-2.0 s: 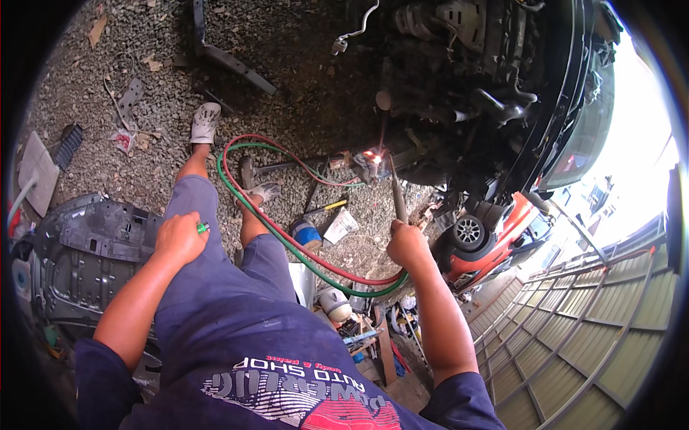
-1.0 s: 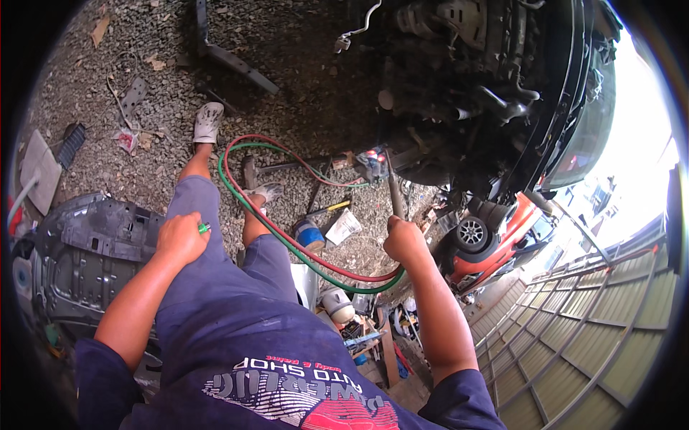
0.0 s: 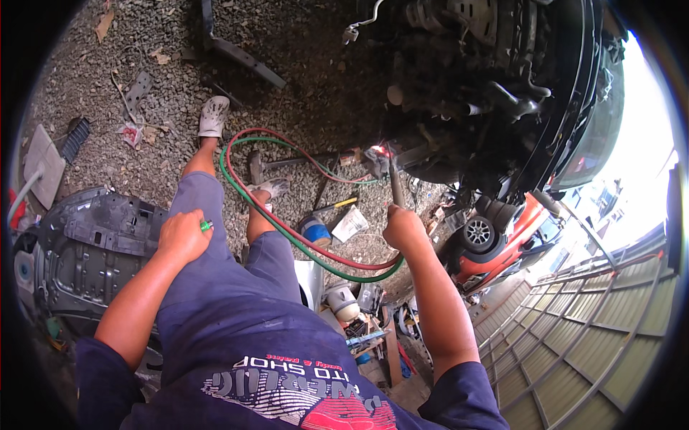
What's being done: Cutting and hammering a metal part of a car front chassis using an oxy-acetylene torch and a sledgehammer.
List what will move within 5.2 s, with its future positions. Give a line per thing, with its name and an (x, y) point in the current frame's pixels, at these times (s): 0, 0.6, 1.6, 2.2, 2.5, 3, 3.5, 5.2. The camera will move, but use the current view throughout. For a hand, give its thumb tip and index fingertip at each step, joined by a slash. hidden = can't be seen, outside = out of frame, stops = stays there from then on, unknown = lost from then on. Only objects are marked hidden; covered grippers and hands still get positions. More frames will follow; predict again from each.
oxy-acetylene torch with red and green hoses: (395, 185) (403, 202) (402, 223) (400, 218) (402, 215) (405, 207) (405, 206) (405, 212)
green lighter: (206, 226) (204, 220) (186, 221) (192, 222) (197, 222) (204, 223) (206, 223) hidden
left hand: (209, 229)/(199, 227) (218, 231)/(206, 227) (237, 246)/(224, 239) (242, 247)/(229, 241) (243, 246)/(229, 240) (242, 246)/(230, 241) (241, 245)/(229, 241) (151, 232)/(144, 231)
right hand: (394, 225)/(393, 218) (402, 247)/(400, 238) (383, 267)/(387, 259) (380, 267)/(383, 257) (383, 263)/(386, 253) (387, 253)/(389, 244) (386, 251)/(390, 242) (385, 261)/(391, 252)

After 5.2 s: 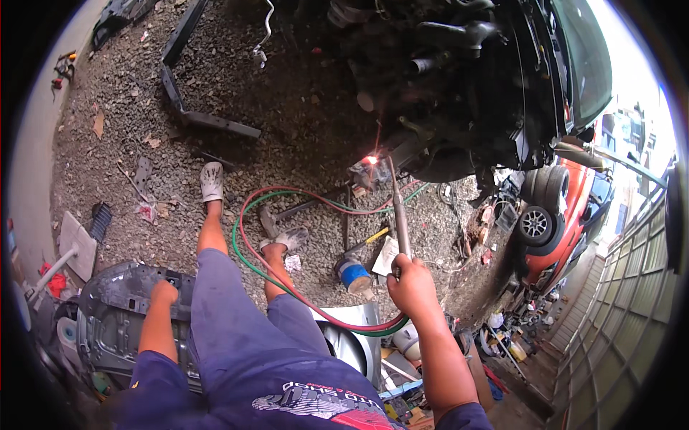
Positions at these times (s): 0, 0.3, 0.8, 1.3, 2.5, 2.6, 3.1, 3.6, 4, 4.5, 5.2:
oxy-acetylene torch with red and green hoses: (401, 213) (403, 215) (412, 228) (415, 234) (399, 199) (397, 197) (389, 191) (392, 203) (391, 205) (382, 214) (397, 197)
green lighter: hidden (187, 245) (296, 255) (329, 262) stops
bent silver metal tube: (269, 13) (269, 13) (269, 13) (269, 13) (269, 13) (269, 13) (269, 13) (269, 13) outside outside outside
left hand: (173, 288)/(168, 289) (194, 249)/(184, 240) (330, 273)/(323, 264) (307, 290)/(299, 273) (250, 277)/(232, 249) (249, 277)/(231, 250) (246, 277)/(228, 250) (245, 142)/(224, 110) (357, 32)/(356, 18) outside (289, 99)/(288, 79)
right hand: (393, 278)/(399, 267) (391, 280)/(398, 271) (398, 289)/(402, 278) (401, 291)/(405, 279) (403, 261)/(406, 253) (405, 255)/(403, 247) (399, 241)/(397, 236) (395, 256)/(394, 251) (378, 267)/(386, 259) (364, 276)/(372, 267) (392, 261)/(396, 253)

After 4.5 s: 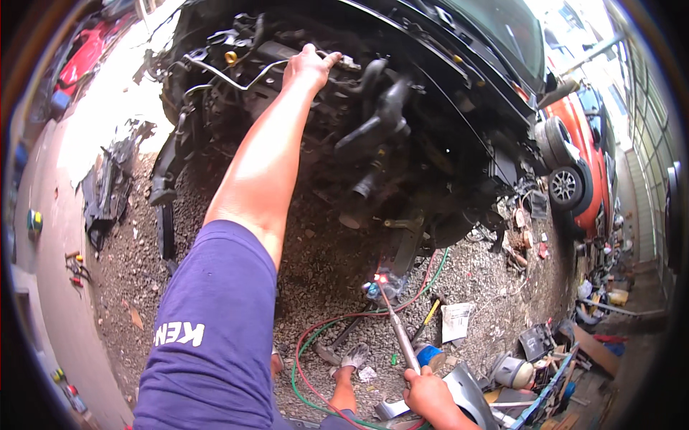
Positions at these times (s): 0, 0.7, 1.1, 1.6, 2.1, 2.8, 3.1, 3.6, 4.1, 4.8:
oxy-acetylene torch with red and green hoses: (399, 332) (405, 312) (401, 304) (388, 305) (383, 312) (398, 323) (410, 326) (419, 331) (416, 330) (409, 326)
bent silver metal tube: (245, 87) (279, 82) (303, 80) (303, 80) (303, 80) (303, 80) hidden hidden hidden hidden
left hand: (342, 56)/(313, 55) (267, 283)/(255, 263) (296, 407)/(265, 391) (301, 410)/(274, 398) (308, 413)/(280, 402) stops
right hand: (407, 390)/(412, 379) (425, 368)/(426, 359) (433, 349)/(430, 344) (427, 341)/(424, 337) (419, 342)/(419, 336) (439, 363)/(437, 356) (449, 371)/(445, 362) (448, 377)/(446, 370) (447, 372)/(445, 367) (442, 368)/(440, 363)

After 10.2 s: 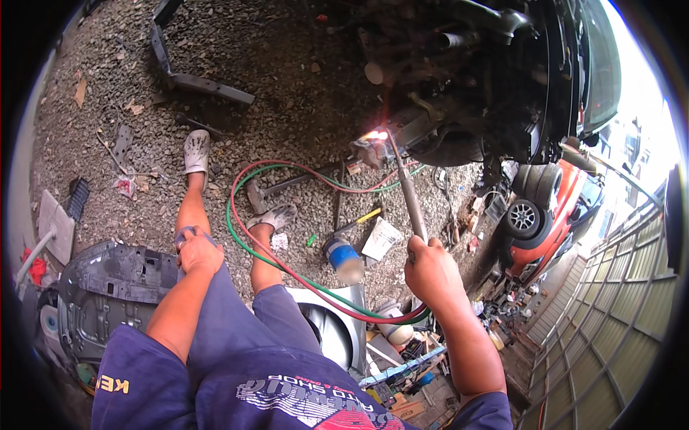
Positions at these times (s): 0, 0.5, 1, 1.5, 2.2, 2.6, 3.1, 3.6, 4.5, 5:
oxy-acetylene torch with red and green hoses: (408, 193) (415, 227) (354, 270) (314, 237) (308, 228) stops
sledgehammer with dark metal handle: (286, 184) (286, 184) (286, 184) (291, 172) (300, 170) (305, 172) (345, 262) (377, 282) (277, 211) (72, 208)
left hand: (218, 249)/(195, 229) (213, 246)/(189, 225) (251, 199)/(253, 188) (257, 200)/(259, 196) (269, 193)/(275, 193) (273, 191)/(274, 188) (347, 297)/(346, 288) (407, 276)/(401, 269) (295, 154)/(293, 153) (72, 109)/(64, 119)
right hand: (418, 261)/(416, 253) (410, 289)/(409, 283) (343, 288)/(356, 281) (304, 252)/(314, 252) (286, 231)/(293, 226) (292, 252)/(292, 248) (304, 279)/(308, 273) (342, 308)/(345, 298) (281, 249)/(294, 221) (75, 274)/(69, 220)

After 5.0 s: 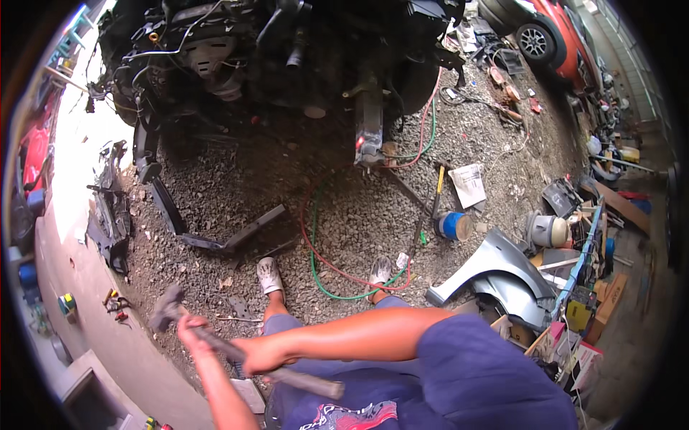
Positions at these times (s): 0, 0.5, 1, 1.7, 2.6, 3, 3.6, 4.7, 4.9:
sledgehammer with dark metal handle: (228, 349) (359, 245) (294, 331) (364, 250) (328, 261) (271, 319) (341, 261) (380, 245) (313, 279)
left hand: (187, 313)/(187, 321) (340, 179)/(342, 173) (251, 279)/(249, 285) (297, 209)/(297, 213) (251, 211)/(255, 208) (229, 265)/(226, 271) (254, 213)/(262, 211) (270, 208)/(275, 209) (277, 220)/(271, 225)
right hand: (247, 375)/(230, 355) (367, 282)/(363, 270) (307, 356)/(307, 342) (378, 292)/(371, 260) (347, 310)/(337, 282) (295, 354)/(283, 324) (345, 317)/(335, 300) (376, 310)/(364, 294) (347, 323)/(338, 306)

